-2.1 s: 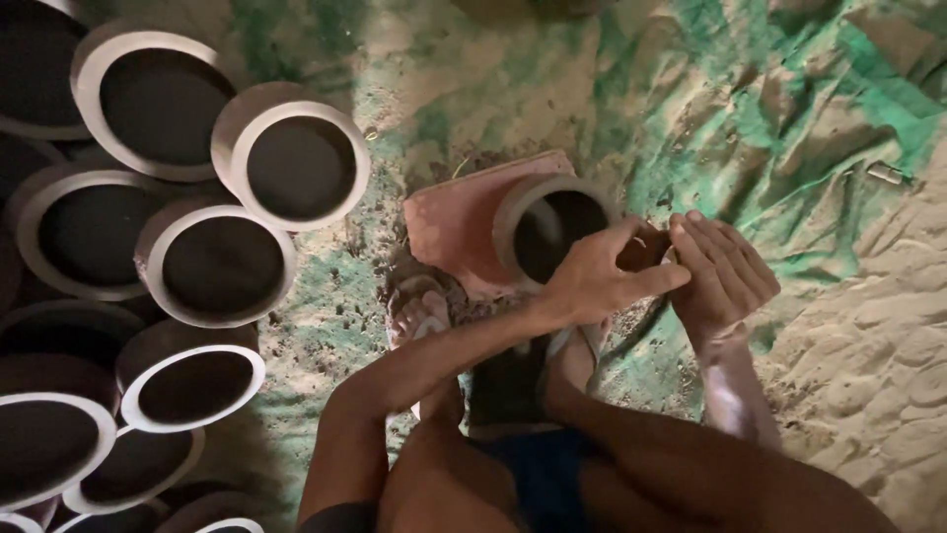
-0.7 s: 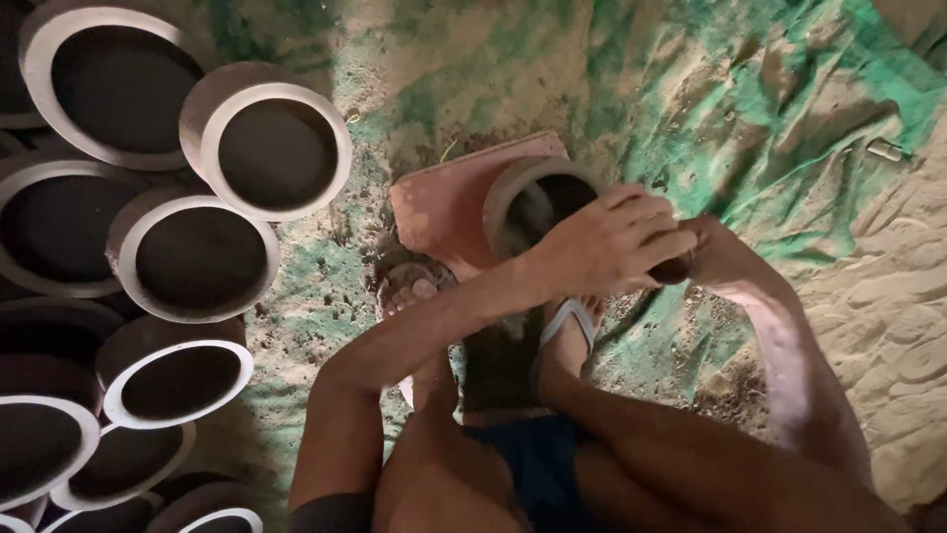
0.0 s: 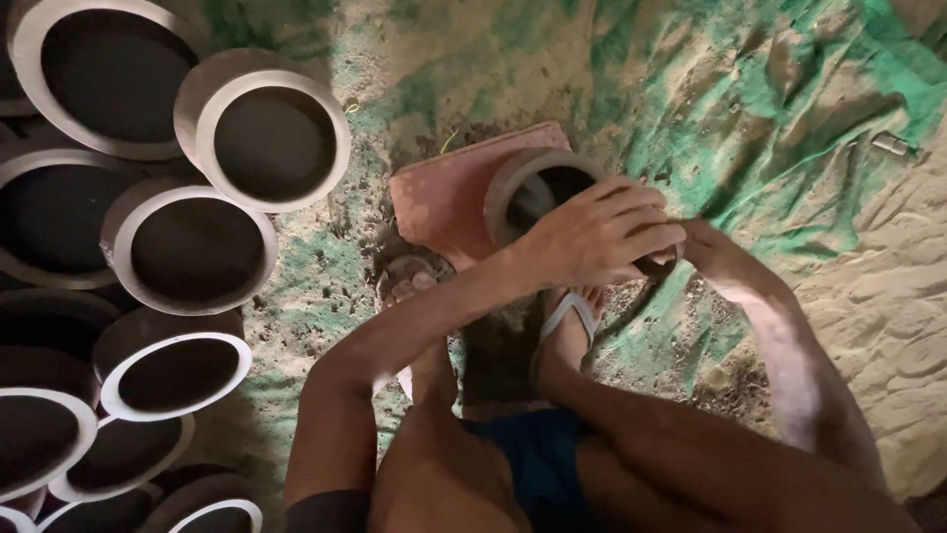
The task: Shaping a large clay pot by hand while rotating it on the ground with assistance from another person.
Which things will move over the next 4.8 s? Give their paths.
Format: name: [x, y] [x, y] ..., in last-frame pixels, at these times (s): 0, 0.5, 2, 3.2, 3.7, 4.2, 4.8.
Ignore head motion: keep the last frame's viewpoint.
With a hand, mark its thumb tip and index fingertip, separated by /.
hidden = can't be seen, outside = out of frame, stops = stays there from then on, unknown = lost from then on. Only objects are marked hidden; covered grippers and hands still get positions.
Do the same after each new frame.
round brown clay pot: [545, 206] [545, 206] [537, 211] [522, 209] [518, 207] [505, 208] [522, 228]
small ring-shaped scraping tool: [656, 252] [645, 249] [426, 198] [558, 152] [462, 292] [447, 224] [584, 176]
left hand: [646, 278]/[680, 235] [638, 291]/[666, 221] [445, 214]/[429, 171] [567, 183]/[561, 154] [481, 303]/[459, 257] [464, 234]/[444, 199] [592, 196]/[572, 165]
right hand: [664, 242]/[649, 242] [648, 246]/[630, 253] [518, 274]/[513, 250] [495, 272]/[511, 265] [500, 270]/[509, 256] [475, 280]/[500, 266] [517, 288]/[520, 277]

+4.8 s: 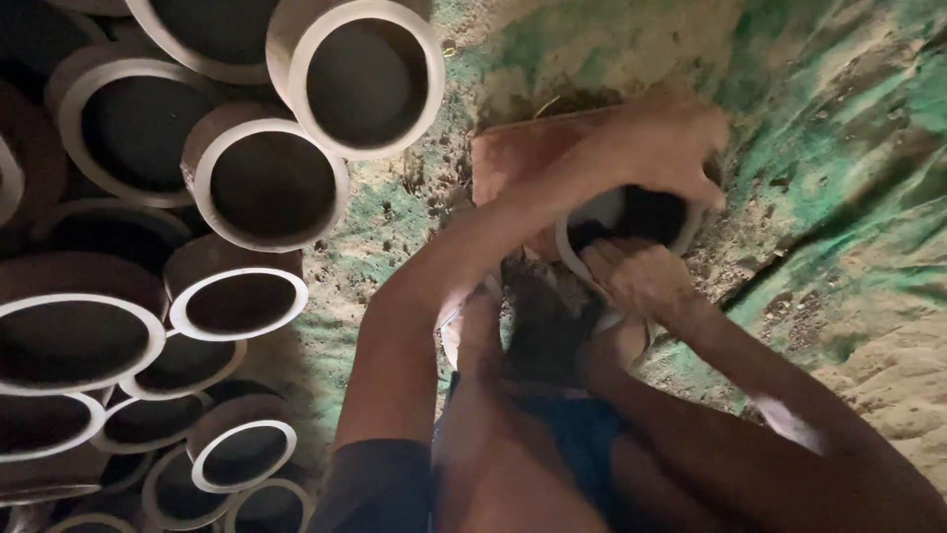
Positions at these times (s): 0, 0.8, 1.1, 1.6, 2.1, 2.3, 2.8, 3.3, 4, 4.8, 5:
round brown clay pot: [627, 216] [616, 210] [609, 218] [595, 201] [609, 206] [606, 204] [604, 216] [601, 214] [579, 273] [574, 283] [588, 294]
small ring-shaped scraping tool: [712, 170] [546, 183] [643, 147] [645, 72] [538, 183] [577, 154] [638, 138] [490, 260] [528, 182] [530, 196] [549, 260]
left hand: [717, 195]/[698, 153] [565, 195]/[558, 161] [660, 177]/[656, 157] [664, 130]/[655, 62] [557, 190]/[548, 159] [599, 168]/[591, 135] [644, 177]/[649, 150] [509, 268]/[495, 224] [503, 183]/[537, 166] [517, 203]/[542, 183] [590, 290]/[588, 205]
right hand: [594, 275]/[601, 264] [559, 269]/[577, 259] [577, 283]/[587, 271] [634, 273]/[604, 242] [558, 272]/[577, 263] [566, 271]/[580, 264] [570, 280]/[580, 268] [568, 270]/[585, 267] [644, 306]/[643, 327] [629, 290]/[631, 323] [672, 264]/[628, 280]

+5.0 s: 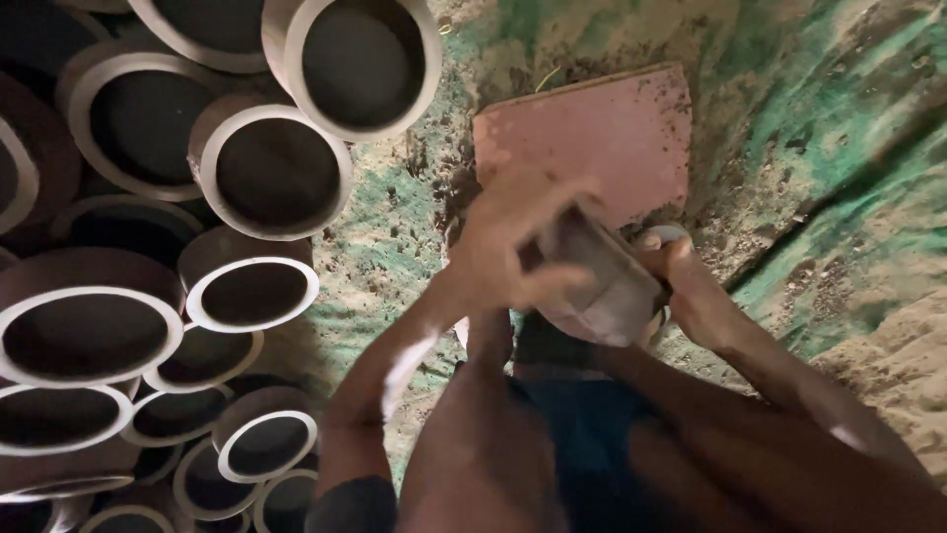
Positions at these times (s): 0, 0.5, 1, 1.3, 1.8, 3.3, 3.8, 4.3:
round brown clay pot: [596, 277] [589, 275] [597, 244] [598, 243] [609, 237] [649, 234] [661, 233] [662, 234]
small ring-shaped scraping tool: [550, 244] [547, 227] [624, 270] [619, 266] [604, 269] [614, 273] [593, 291] [564, 305]
left hand: [593, 274]/[590, 185] [564, 255]/[588, 172] [651, 321]/[627, 225] [651, 313]/[623, 222] [629, 301]/[609, 228] [635, 318]/[623, 228] [616, 328]/[602, 246] [600, 326]/[590, 261]
right hand: [683, 244]/[638, 262] [676, 246]/[635, 249] [671, 227]/[634, 273] [669, 230]/[630, 278] [659, 239]/[648, 293] [740, 190]/[673, 247] [754, 187]/[695, 190] [761, 178]/[702, 182]

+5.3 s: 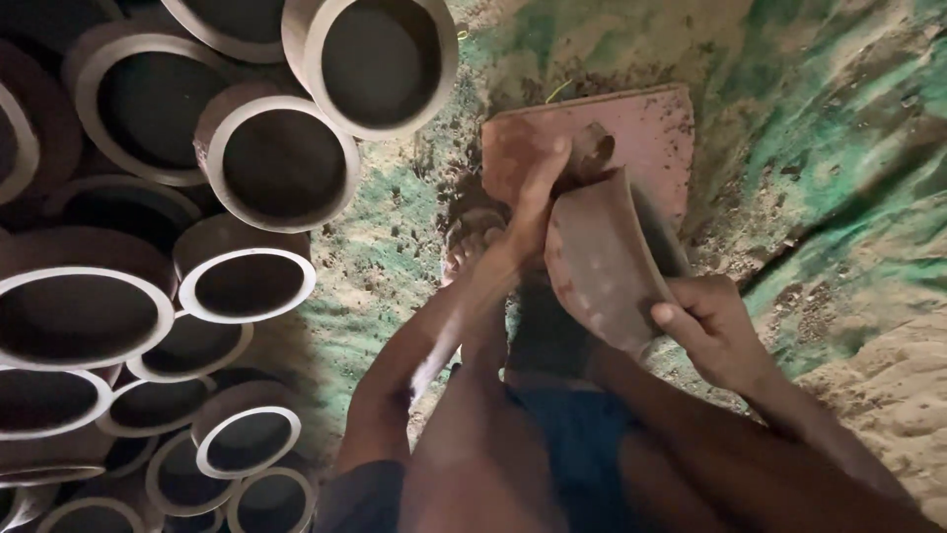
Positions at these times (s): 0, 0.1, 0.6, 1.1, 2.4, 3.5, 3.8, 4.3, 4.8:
round brown clay pot: [613, 264] [612, 258] [604, 268] [595, 275] [605, 268] [613, 252] [621, 247] [628, 240] [647, 243]
small ring-shaped scraping tool: [589, 151] [585, 149] [587, 157] [574, 167] [587, 162] [630, 285] [602, 288] [616, 288] [577, 299]
left hand: [557, 142]/[599, 142] [559, 147]/[595, 147] [559, 148]/[611, 155] [543, 156]/[594, 165] [564, 161]/[602, 165] [651, 324]/[643, 248] [628, 325]/[618, 242] [633, 317]/[623, 247] [598, 332]/[594, 253]
right hand: [655, 307]/[653, 328] [661, 293]/[654, 321] [666, 311]/[672, 336] [672, 304]/[626, 288] [646, 300]/[649, 325] [676, 248]/[640, 297] [678, 248]/[656, 299] [679, 247]/[664, 309] [739, 209]/[694, 264]

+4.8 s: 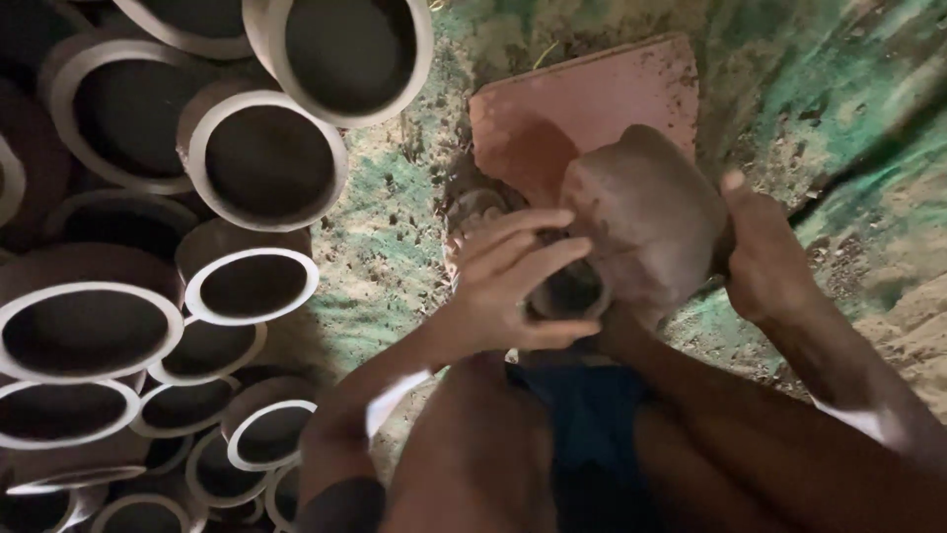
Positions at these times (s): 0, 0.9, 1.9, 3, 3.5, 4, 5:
round brown clay pot: [644, 219] [679, 229] [674, 240] [685, 207] [700, 201] [711, 189] [714, 190]
small ring-shaped scraping tool: [567, 287] [567, 275] [560, 205] [547, 178] [584, 213] [626, 291] [603, 126]
left hand: [592, 320]/[579, 239] [590, 306]/[571, 221] [587, 241]/[575, 152] [558, 224]/[559, 163] [597, 219]/[582, 142] [654, 332]/[635, 250] [632, 161]/[621, 101]
right hand: [739, 174]/[695, 237] [799, 178]/[729, 186] [785, 186]/[727, 199] [790, 176]/[743, 163] [833, 173]/[759, 144] [855, 174]/[782, 140] [815, 247]/[752, 190]

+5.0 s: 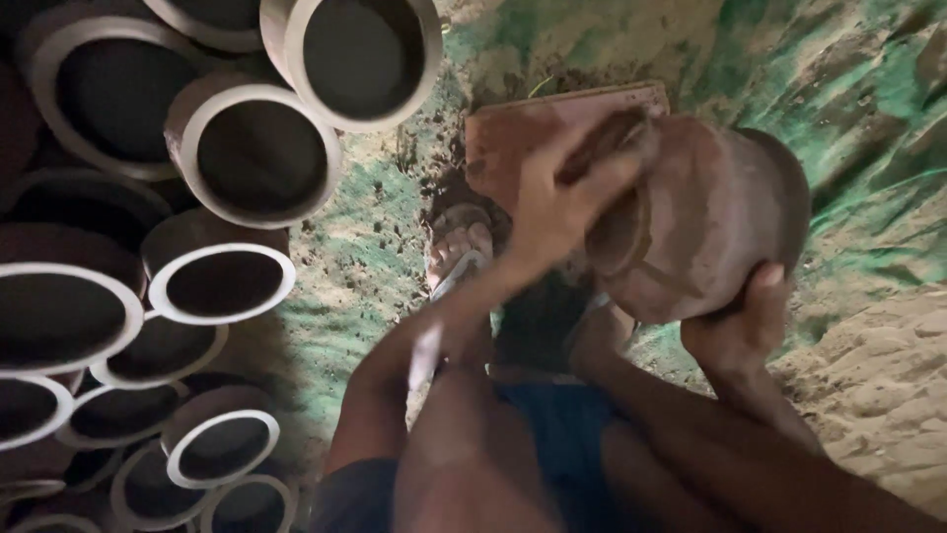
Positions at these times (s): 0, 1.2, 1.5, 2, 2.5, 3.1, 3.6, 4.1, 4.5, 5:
round brown clay pot: [695, 219] [687, 201] [723, 206] [701, 221] [652, 235] [667, 203] [694, 204] [678, 221] [654, 226] [679, 209]
small ring-shaped scraping tool: [610, 148] [610, 293] [615, 263] [573, 144] [604, 132] [598, 271] [597, 242] [575, 134] [570, 121] [545, 243]
left hand: [636, 181]/[626, 129] [624, 336]/[611, 255] [639, 319]/[620, 218] [590, 163]/[594, 125] [591, 154]/[615, 87] [607, 319]/[585, 226] [618, 292]/[588, 195] [576, 148]/[586, 126] [563, 135]/[589, 100] [565, 259]/[541, 191]
right hand: [780, 274]/[724, 224] [814, 207]/[735, 157] [803, 270]/[755, 231] [766, 284]/[713, 237] [759, 223]/[707, 192] [769, 220]/[719, 173] [772, 257]/[731, 215] [747, 259]/[699, 242] [758, 213]/[694, 184] [788, 230]/[730, 185]

